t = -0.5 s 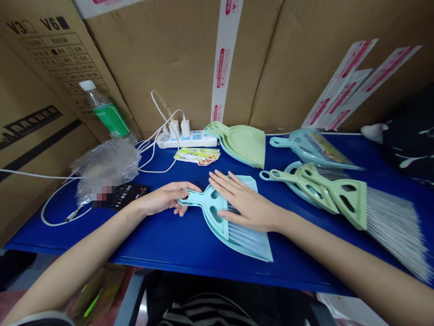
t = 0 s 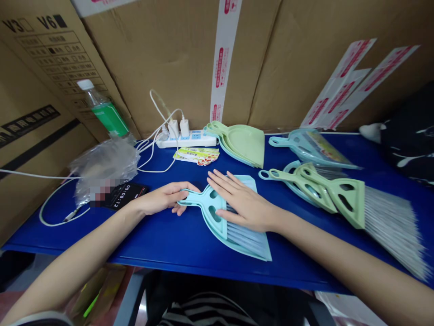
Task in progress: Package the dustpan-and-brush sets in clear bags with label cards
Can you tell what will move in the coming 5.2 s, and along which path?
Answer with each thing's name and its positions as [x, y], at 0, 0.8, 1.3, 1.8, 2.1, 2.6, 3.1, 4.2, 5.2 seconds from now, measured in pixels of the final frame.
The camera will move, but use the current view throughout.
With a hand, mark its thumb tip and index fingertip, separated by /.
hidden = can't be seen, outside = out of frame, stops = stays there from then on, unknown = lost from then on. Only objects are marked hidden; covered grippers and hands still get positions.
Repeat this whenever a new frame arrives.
light blue dustpan: [231, 222] [231, 221] [230, 222] [231, 222] [231, 220] [230, 220] [231, 218] [226, 221] [215, 217]
light blue hand brush: [226, 210] [225, 210] [225, 210] [226, 210] [225, 210] [226, 210] [226, 208] [222, 211] [211, 209]
left hand: [194, 195]/[200, 196] [195, 195]/[199, 196] [196, 196]/[198, 198] [196, 195]/[199, 197] [196, 196]/[197, 197] [196, 196]/[198, 197] [196, 196]/[198, 198] [190, 201]/[192, 203] [175, 199]/[174, 209]
right hand: [212, 214]/[202, 181] [212, 215]/[203, 182] [211, 216]/[201, 182] [217, 219]/[204, 186] [221, 210]/[208, 182] [229, 197]/[219, 182] [245, 171]/[235, 168] [225, 201]/[218, 176] [213, 160]/[206, 164]

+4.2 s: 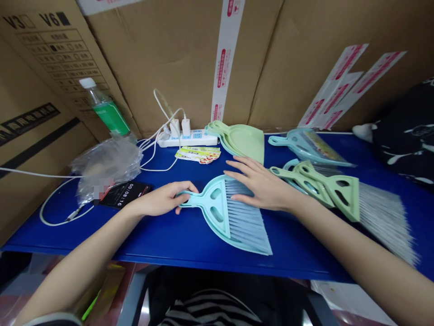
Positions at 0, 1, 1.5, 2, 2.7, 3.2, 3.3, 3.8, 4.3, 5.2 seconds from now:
light blue dustpan: [231, 216] [219, 213] [220, 213] [222, 213] [221, 212] [222, 212] [222, 212] [222, 212] [225, 213] [221, 214]
light blue hand brush: [226, 207] [215, 206] stops
colorful label card: hidden hidden [201, 155] [227, 178] [237, 211] stops
left hand: [194, 198]/[196, 200] [179, 197]/[178, 207] [180, 197]/[180, 206] [181, 197]/[179, 204] [182, 197]/[180, 205] [183, 197]/[180, 204] [183, 197]/[180, 204] [182, 197]/[179, 205] [184, 199]/[182, 208] [146, 166]/[145, 162]
right hand: [228, 198]/[221, 174] [215, 158]/[208, 162] [217, 159]/[216, 164] [228, 198]/[235, 211] [230, 226]/[216, 182] [231, 222]/[218, 182] [230, 216]/[217, 180] [229, 208]/[221, 181] [235, 176]/[226, 174] [234, 175]/[226, 179]

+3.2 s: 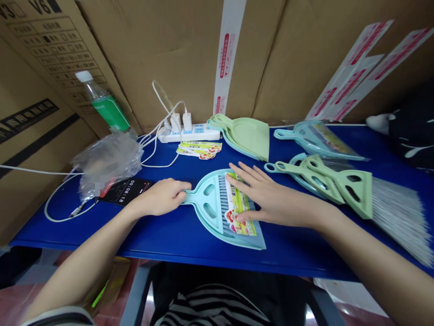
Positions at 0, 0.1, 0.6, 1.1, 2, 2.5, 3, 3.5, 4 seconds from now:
light blue dustpan: [224, 208] [224, 208] [224, 208] [227, 209] [223, 210] [224, 209] [230, 209] [236, 206] [237, 207]
light blue hand brush: [220, 202] [219, 202] [220, 202] [222, 203] [219, 203] [220, 202] [227, 201] [231, 199] [232, 200]
colorful label card: [241, 206] [240, 206] [242, 206] [242, 207] [242, 207] [242, 207] [251, 207] [255, 204] [251, 205]
clear plastic bag: hidden hidden hidden hidden [113, 162] [123, 163] [138, 177] [143, 178] [148, 179]
left hand: [184, 193]/[181, 201] [185, 193]/[181, 201] [184, 193]/[180, 201] [185, 195]/[183, 204] [146, 162]/[145, 158] [159, 166]/[161, 165] [174, 185]/[181, 187] [188, 201]/[189, 190] [194, 200]/[194, 191]
right hand: [233, 219]/[221, 178] [233, 213]/[220, 175] [231, 204]/[223, 176] [238, 171]/[229, 170] [237, 171]/[228, 174] [241, 170]/[233, 175] [239, 168]/[235, 176] [244, 165]/[233, 174] [239, 171]/[228, 174]

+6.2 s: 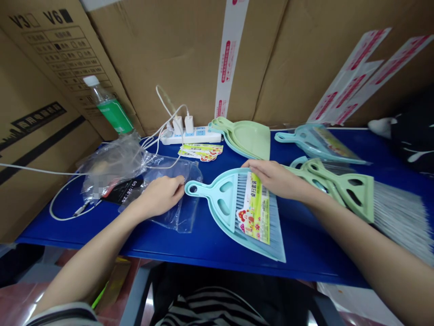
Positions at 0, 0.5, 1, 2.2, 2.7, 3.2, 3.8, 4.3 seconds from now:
light blue dustpan: [240, 210] [238, 212] [235, 219] [232, 218] [231, 220] [234, 216] [233, 214] [230, 209]
light blue hand brush: [235, 202] [232, 204] [229, 210] [228, 209] [226, 212] [229, 208] [228, 206] [226, 202]
colorful label card: [256, 208] [254, 210] [249, 217] [248, 217] [245, 218] [248, 213] [247, 212] [244, 208]
clear plastic bag: [171, 194] [175, 195] [179, 198] [177, 197] [176, 197] [178, 192] [184, 197] [189, 200]
left hand: [182, 187]/[177, 196] [186, 186]/[180, 196] [190, 189]/[182, 199] [191, 186]/[184, 195] [193, 188]/[185, 197] [202, 222]/[203, 225] [189, 237]/[217, 238] [196, 210]/[199, 220]
right hand: [248, 167]/[244, 178] [245, 169]/[241, 180] [242, 173]/[238, 185] [245, 172]/[237, 182] [240, 175]/[231, 183] [248, 174]/[238, 180] [244, 170]/[238, 181] [245, 169]/[237, 179]

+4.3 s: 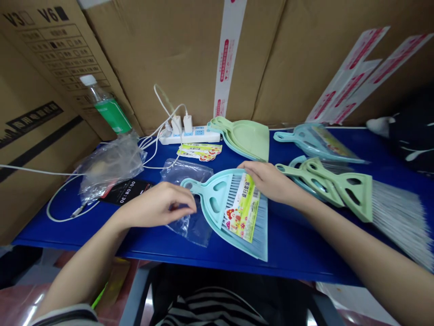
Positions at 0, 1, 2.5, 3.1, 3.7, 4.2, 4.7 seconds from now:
light blue dustpan: [229, 209] [230, 209] [222, 208] [220, 196] [218, 192] [217, 189] [215, 190]
light blue hand brush: [225, 202] [226, 202] [218, 200] [217, 191] [215, 189] stops
colorful label card: [243, 208] [244, 209] [238, 206] [236, 192] [234, 188] stops
clear plastic bag: [188, 201] [186, 204] [202, 205] [205, 195] [205, 192] stops
left hand: [195, 211]/[198, 221] [162, 177]/[170, 174] [172, 185]/[180, 180] [166, 186]/[177, 179] [168, 182]/[176, 176] [166, 181]/[173, 175] [166, 179]/[171, 174]
right hand: [244, 169]/[236, 179] [244, 170]/[238, 178] [234, 167]/[233, 170] [240, 170]/[234, 162] [234, 178]/[229, 155] [232, 178]/[221, 168] [236, 174]/[226, 163]

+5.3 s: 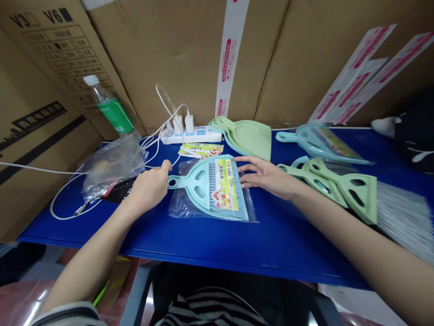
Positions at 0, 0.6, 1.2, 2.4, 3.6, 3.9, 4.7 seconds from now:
colorful label card: [226, 185] [218, 186] [219, 187] [219, 193] [216, 192] [216, 193] [217, 197]
clear plastic bag: [213, 188] [219, 192] [220, 193] [220, 202] [220, 205] [219, 207] [217, 202]
left hand: [162, 177]/[167, 171] [157, 174]/[161, 170] [158, 174]/[162, 171] [180, 177]/[178, 180] [181, 197]/[181, 207] [186, 197]/[182, 203] [187, 183]/[190, 188]
right hand: [237, 179]/[230, 161] [242, 179]/[233, 163] [242, 174]/[234, 171] [243, 173]/[233, 164] [254, 189]/[254, 194] [243, 185]/[249, 182] [247, 206]/[256, 195]

